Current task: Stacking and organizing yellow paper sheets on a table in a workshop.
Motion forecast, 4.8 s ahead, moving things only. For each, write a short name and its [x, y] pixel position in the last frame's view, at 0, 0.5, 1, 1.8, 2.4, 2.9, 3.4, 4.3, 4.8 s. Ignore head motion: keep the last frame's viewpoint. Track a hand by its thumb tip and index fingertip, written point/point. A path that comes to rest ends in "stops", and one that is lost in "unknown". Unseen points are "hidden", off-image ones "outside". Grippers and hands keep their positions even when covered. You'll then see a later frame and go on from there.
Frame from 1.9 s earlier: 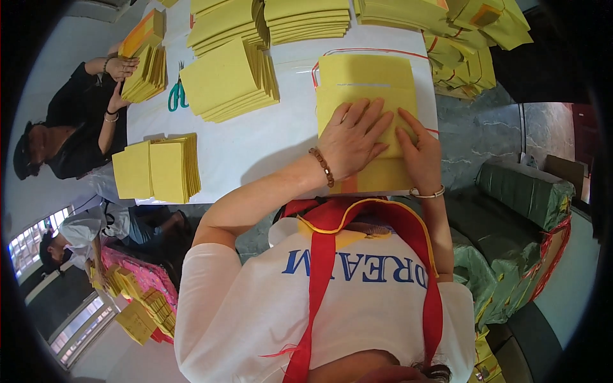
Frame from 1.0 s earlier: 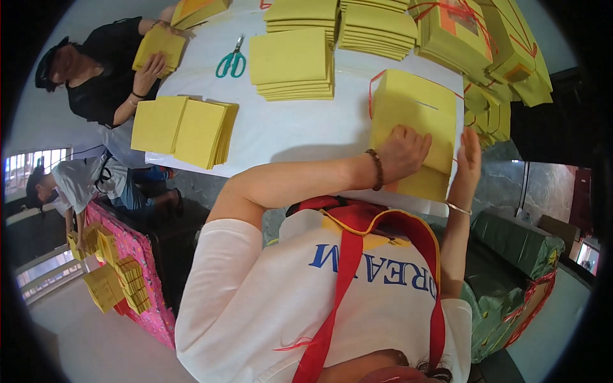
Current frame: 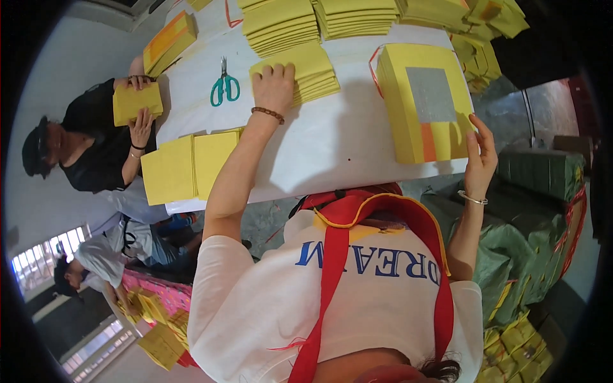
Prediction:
large stack of yellow sheets with silver square: [426, 103] [426, 103] [426, 103] [413, 102] [424, 102] stops
left hand: [290, 78]/[290, 64] [302, 92]/[293, 71] [304, 90]/[293, 62] [372, 106]/[375, 100] [401, 165]/[409, 136] [400, 136]/[399, 133] [397, 133]/[394, 135] [397, 130]/[396, 135] [399, 134]/[395, 136]
right hand: [471, 134]/[472, 119] [474, 139]/[474, 126] [480, 119]/[477, 106] [452, 112]/[434, 106] [451, 135]/[448, 129] [471, 126]/[450, 124] [449, 143]/[448, 118] [448, 146]/[446, 118] [451, 142]/[448, 121]

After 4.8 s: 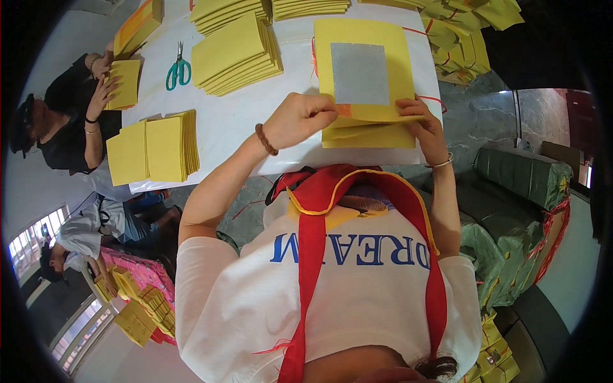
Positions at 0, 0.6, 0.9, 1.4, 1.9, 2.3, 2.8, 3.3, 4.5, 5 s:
folded yellow paper packet: [365, 74] [364, 76] [365, 74] [368, 70] [368, 79] [380, 115] [364, 81] [367, 79] [223, 14] [232, 49]
left hand: [331, 119]/[329, 120] [340, 152]/[363, 131] [341, 150]/[357, 124] [340, 114]/[342, 102] [323, 108]/[345, 94] [328, 120]/[331, 111] [328, 88]/[309, 56] [364, 88]/[379, 54] [230, 45]/[230, 12] [237, 67]/[242, 45]
right hand: [402, 129]/[398, 106] [405, 115]/[399, 105] [408, 110]/[400, 101] [409, 118]/[405, 96] [404, 121]/[404, 99] [400, 131]/[401, 113] [394, 99]/[400, 79] [394, 98]/[401, 80] [464, 114]/[449, 99] [450, 123]/[436, 111]

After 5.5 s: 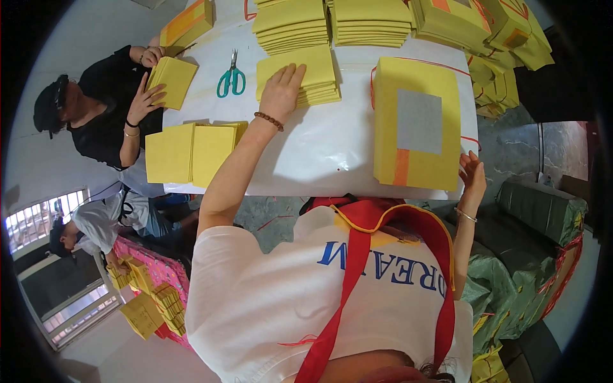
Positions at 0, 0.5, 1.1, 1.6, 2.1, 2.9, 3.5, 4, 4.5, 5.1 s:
folded yellow paper packet: [295, 70] [293, 70] [287, 63] stops
left hand: [294, 86]/[302, 65] [307, 105]/[303, 71] [314, 92]/[319, 58] [386, 182]/[406, 154] [395, 183]/[402, 142] [385, 183]/[397, 161] [390, 162]/[389, 158] [391, 157]/[386, 157] [380, 145]/[397, 132] [384, 137]/[385, 130]
right hand: [482, 162]/[470, 151] [468, 160]/[456, 150] [479, 159]/[467, 145] [447, 155]/[443, 143] [475, 145]/[472, 121] [440, 159]/[436, 146] [465, 151]/[442, 157] [467, 148]/[439, 149] [444, 156]/[442, 138] [449, 156]/[452, 141]

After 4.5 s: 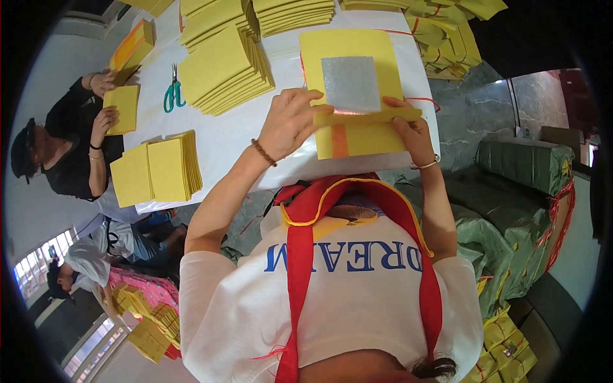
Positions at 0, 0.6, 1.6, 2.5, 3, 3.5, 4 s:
folded yellow paper packet: [355, 80] [361, 99] [349, 87] [350, 88] [280, 43] [220, 65] [221, 61]
left hand: [316, 124]/[329, 107] [318, 115]/[319, 108] [306, 87]/[298, 75] [361, 118]/[362, 93] [262, 72]/[262, 39] [222, 78]/[224, 60] [236, 85]/[229, 62]
right hand: [392, 122]/[386, 104] [396, 120]/[396, 105] [387, 97]/[384, 81] [383, 112]/[376, 86] [417, 77]/[413, 59] [267, 100]/[257, 85] [258, 112]/[262, 93]

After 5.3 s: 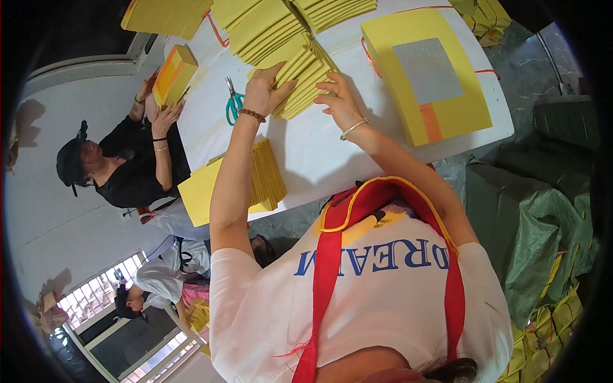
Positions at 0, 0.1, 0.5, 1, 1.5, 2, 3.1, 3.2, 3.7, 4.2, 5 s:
folded yellow paper packet: [280, 59] [279, 60] [280, 59] [284, 58] [286, 57] [284, 60] [285, 62] [281, 63] [259, 87] [327, 144] [327, 144]
left hand: [294, 82]/[283, 64] [293, 82]/[283, 65] [300, 85]/[284, 63] [282, 78]/[272, 65] [286, 77]/[274, 62] [286, 78]/[275, 67] [299, 88]/[287, 70] [296, 83]/[287, 69] [263, 125]/[247, 95] [304, 122]/[295, 112] [284, 88]/[289, 84]
right hand: [316, 95]/[323, 74] [318, 93]/[324, 75] [312, 101]/[314, 76] [310, 110]/[319, 94] [300, 110]/[315, 91] [291, 116]/[307, 85] [310, 104]/[308, 76] [313, 105]/[310, 75] [322, 86]/[327, 61] [304, 49]/[325, 26] [314, 67]/[325, 50]

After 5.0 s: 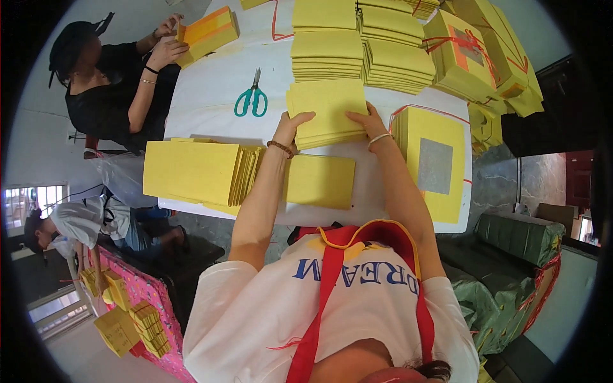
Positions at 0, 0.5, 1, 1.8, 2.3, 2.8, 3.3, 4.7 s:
stack of folded yellow paper: [328, 113] [331, 115] [327, 115] [334, 104] [332, 102] [314, 91] [331, 112] [339, 68]
left hand: [313, 113]/[314, 110] [317, 138]/[299, 95] [314, 136]/[297, 101] [330, 135]/[291, 90] [331, 135]/[289, 89] [317, 123]/[313, 96] [321, 141]/[283, 90] [320, 80]/[289, 62]
right hand: [345, 111]/[358, 101] [347, 144]/[352, 108] [342, 134]/[355, 106] [386, 81]/[366, 72] [382, 78]/[357, 75] [328, 127]/[346, 63] [326, 131]/[298, 90] [350, 71]/[341, 56]

